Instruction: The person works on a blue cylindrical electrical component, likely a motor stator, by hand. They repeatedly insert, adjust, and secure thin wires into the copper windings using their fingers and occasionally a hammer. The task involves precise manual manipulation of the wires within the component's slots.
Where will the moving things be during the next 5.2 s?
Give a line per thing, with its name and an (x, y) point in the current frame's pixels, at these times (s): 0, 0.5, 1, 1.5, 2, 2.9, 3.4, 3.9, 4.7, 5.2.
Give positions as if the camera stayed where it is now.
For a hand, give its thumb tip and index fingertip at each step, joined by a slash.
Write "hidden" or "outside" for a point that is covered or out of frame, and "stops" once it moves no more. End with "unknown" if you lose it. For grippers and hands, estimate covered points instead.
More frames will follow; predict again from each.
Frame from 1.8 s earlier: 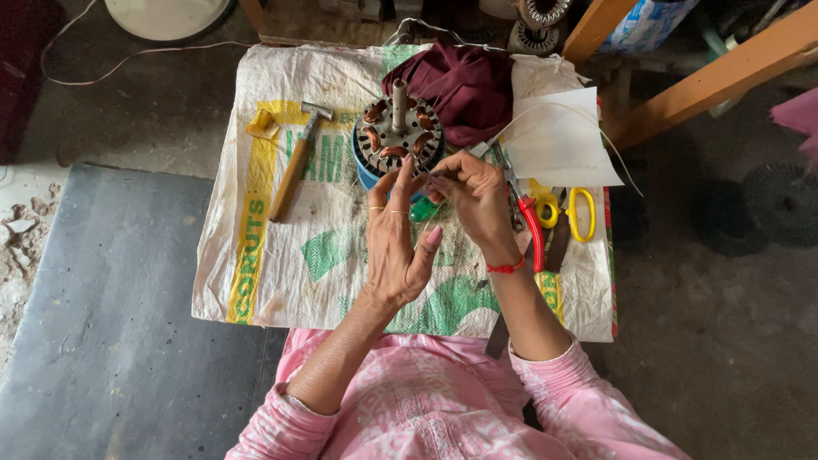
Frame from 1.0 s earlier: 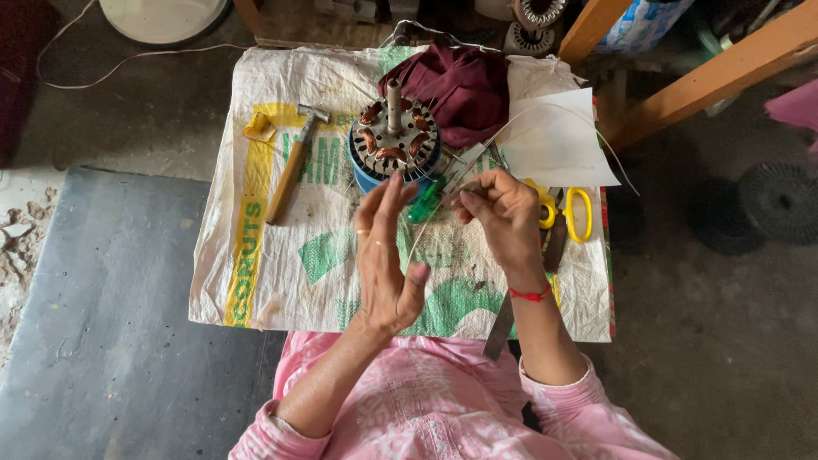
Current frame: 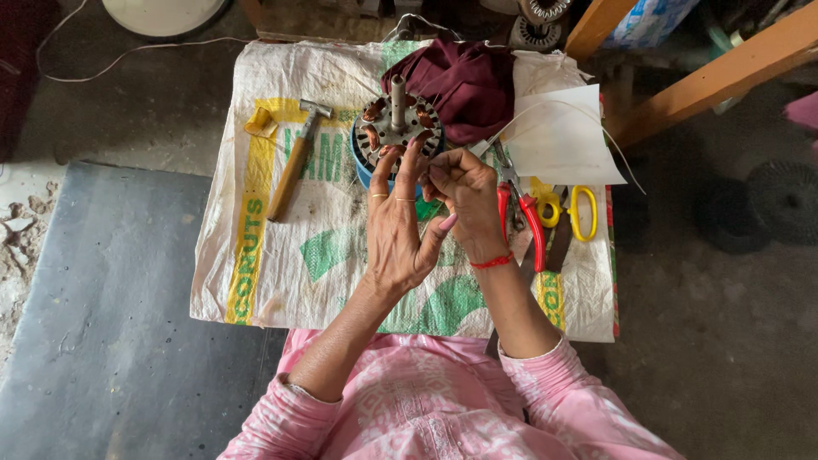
small metal razor blade: (432, 171) (435, 178) (442, 183) (484, 201) (462, 197) (445, 207) (439, 203) (436, 204) (432, 209) (416, 144)
thin copper wire lead: hidden hidden hidden hidden hidden hidden hidden (364, 140) (384, 178) (372, 172)
left hand: (460, 217)/(411, 137) (466, 228)/(413, 149) (478, 254)/(423, 165) (362, 240)/(352, 216) (396, 186)/(386, 171) (372, 155)/(338, 132) (364, 156)/(313, 119) (359, 131)/(354, 133) (383, 195)/(384, 203) (332, 211)/(371, 177)
right hand: (432, 169)/(433, 165) (438, 176)/(439, 173) (447, 188)/(449, 185) (484, 204)/(492, 188) (464, 201)/(479, 185) (442, 208)/(444, 197) (437, 206)/(439, 195) (436, 206)/(436, 198) (435, 209)/(440, 204) (411, 152)/(423, 124)

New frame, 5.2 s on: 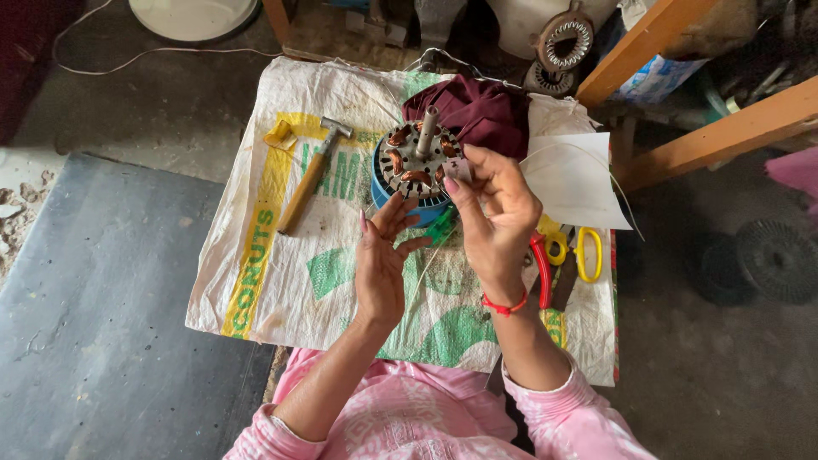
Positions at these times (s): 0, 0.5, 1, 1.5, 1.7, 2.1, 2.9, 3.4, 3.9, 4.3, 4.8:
small metal razor blade: (456, 170) (410, 171) (405, 174) (405, 175) (407, 179) (405, 199) (436, 164) (415, 174) (412, 176) (415, 189) (416, 220)
left hand: (363, 226)/(398, 196) (355, 208)/(402, 181) (355, 205)/(407, 180) (353, 208)/(408, 186) (352, 212)/(408, 190) (352, 228)/(410, 203) (338, 221)/(399, 195) (341, 207)/(409, 180) (341, 206)/(413, 184) (340, 217)/(410, 196) (339, 246)/(411, 222)
right hand: (451, 177)/(465, 152) (414, 174)/(415, 171) (415, 173)/(413, 171) (418, 177)/(412, 175) (419, 182)/(411, 177) (420, 196)/(412, 191) (445, 169)/(446, 162) (426, 177)/(424, 170) (430, 177)/(421, 171) (426, 190)/(418, 182) (427, 219)/(418, 211)

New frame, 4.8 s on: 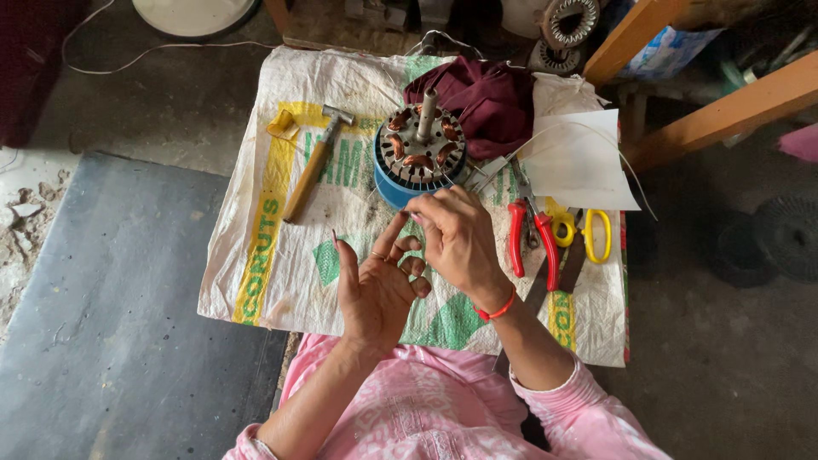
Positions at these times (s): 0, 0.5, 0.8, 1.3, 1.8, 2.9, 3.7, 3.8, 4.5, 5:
small metal razor blade: (410, 212) (446, 160) (413, 162) (406, 169) (406, 178) (407, 220) (401, 172) (401, 170) (404, 184) (405, 211)
left hand: (334, 241)/(407, 214) (321, 212)/(387, 193) (340, 202)/(403, 174) (343, 198)/(408, 172) (345, 207)/(409, 182) (344, 248)/(407, 221) (335, 207)/(396, 182) (336, 203)/(400, 177) (338, 210)/(405, 190) (337, 235)/(405, 214)
right hand: (422, 210)/(412, 203) (452, 164)/(457, 162) (421, 165)/(425, 161) (418, 166)/(414, 162) (420, 179)/(412, 174) (419, 221)/(409, 214) (414, 172)/(413, 167) (413, 170)/(411, 166) (412, 180)/(410, 179) (414, 210)/(409, 206)

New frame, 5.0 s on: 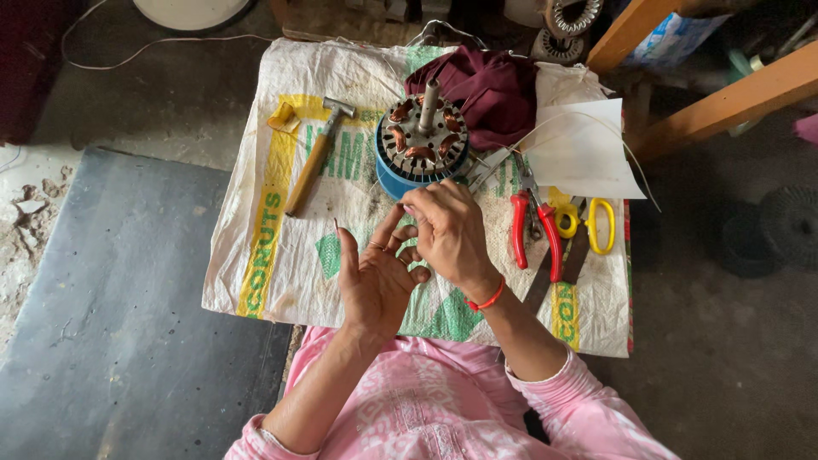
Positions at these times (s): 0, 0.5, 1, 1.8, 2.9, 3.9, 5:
small metal razor blade: (404, 204) (435, 222) (446, 183) (440, 178) (408, 175) hidden (429, 172)
left hand: (336, 230)/(404, 207) (341, 234)/(388, 233) (392, 199)/(406, 197) (351, 199)/(388, 204) (387, 211)/(397, 209) (384, 220)/(396, 212) (388, 222)/(388, 213)
right hand: (413, 204)/(408, 199) (441, 223)/(441, 218) (454, 187)/(458, 183) (448, 179)/(451, 176) (409, 172)/(414, 172) (399, 186)/(402, 186) (438, 175)/(443, 174)

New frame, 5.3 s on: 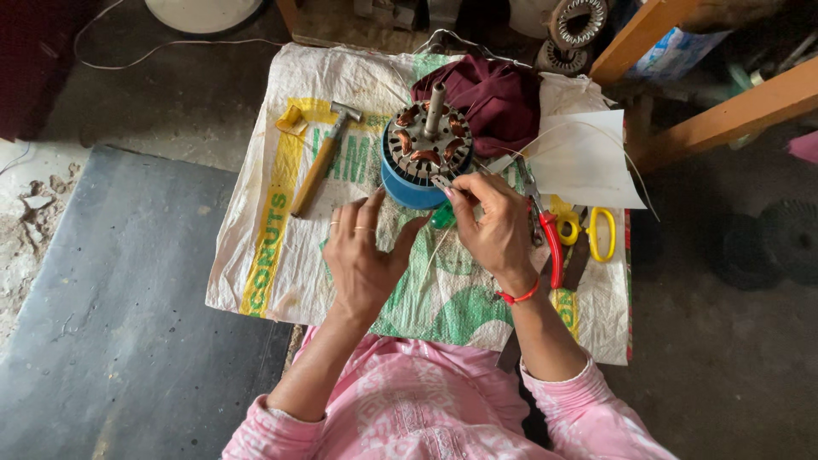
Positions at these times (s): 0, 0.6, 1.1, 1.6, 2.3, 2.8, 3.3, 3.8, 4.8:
small metal razor blade: (442, 184) (430, 194) (424, 196) (413, 201) (408, 201) (408, 201) (407, 196) (412, 182) (417, 168)
left hand: (418, 221)/(379, 192) (391, 203)/(388, 200) (395, 203)/(390, 204) (398, 206)/(398, 205) (395, 209)/(395, 210) (394, 212)/(395, 213) (392, 213)/(397, 212) (395, 211)/(395, 212) (397, 208)/(396, 213)
right hand: (451, 189)/(456, 188) (429, 200)/(432, 199) (426, 197)/(431, 199) (415, 199)/(415, 196) (403, 194)/(406, 195) (405, 194)/(408, 197) (406, 192)/(409, 190) (414, 182)/(418, 179) (417, 175)/(419, 161)

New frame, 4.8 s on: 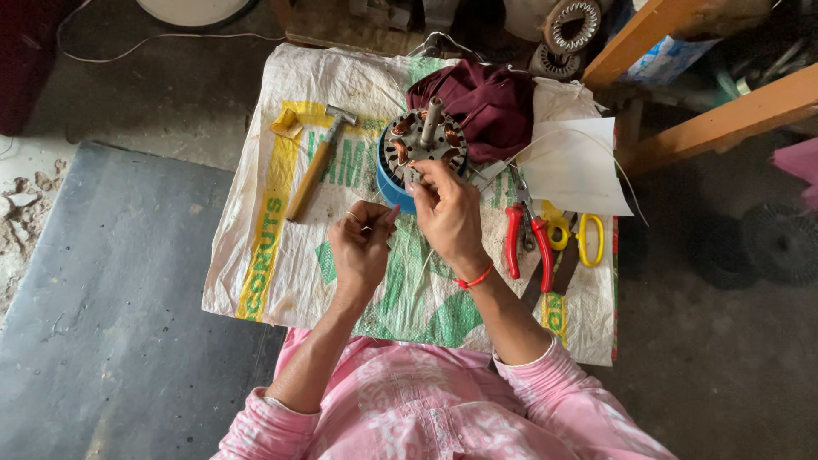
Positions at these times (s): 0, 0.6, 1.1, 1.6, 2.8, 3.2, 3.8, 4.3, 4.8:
small metal razor blade: (412, 175) (403, 178) (406, 177) (391, 183) (396, 181) (392, 193) (424, 192) (421, 185) (423, 180)
left hand: (392, 213)/(390, 218) (390, 215)/(390, 217) (389, 229)/(396, 212) (390, 229)/(390, 215) (388, 226)/(388, 215) (387, 227)/(388, 218) (381, 215)/(385, 213) (394, 209)/(394, 216) (392, 209)/(392, 216)
right hand: (411, 181)/(413, 168) (410, 185)/(405, 177) (417, 177)/(408, 167) (404, 187)/(393, 182) (401, 181)/(398, 175) (397, 191)/(394, 184) (424, 196)/(425, 186) (405, 196)/(420, 184) (408, 193)/(426, 183)

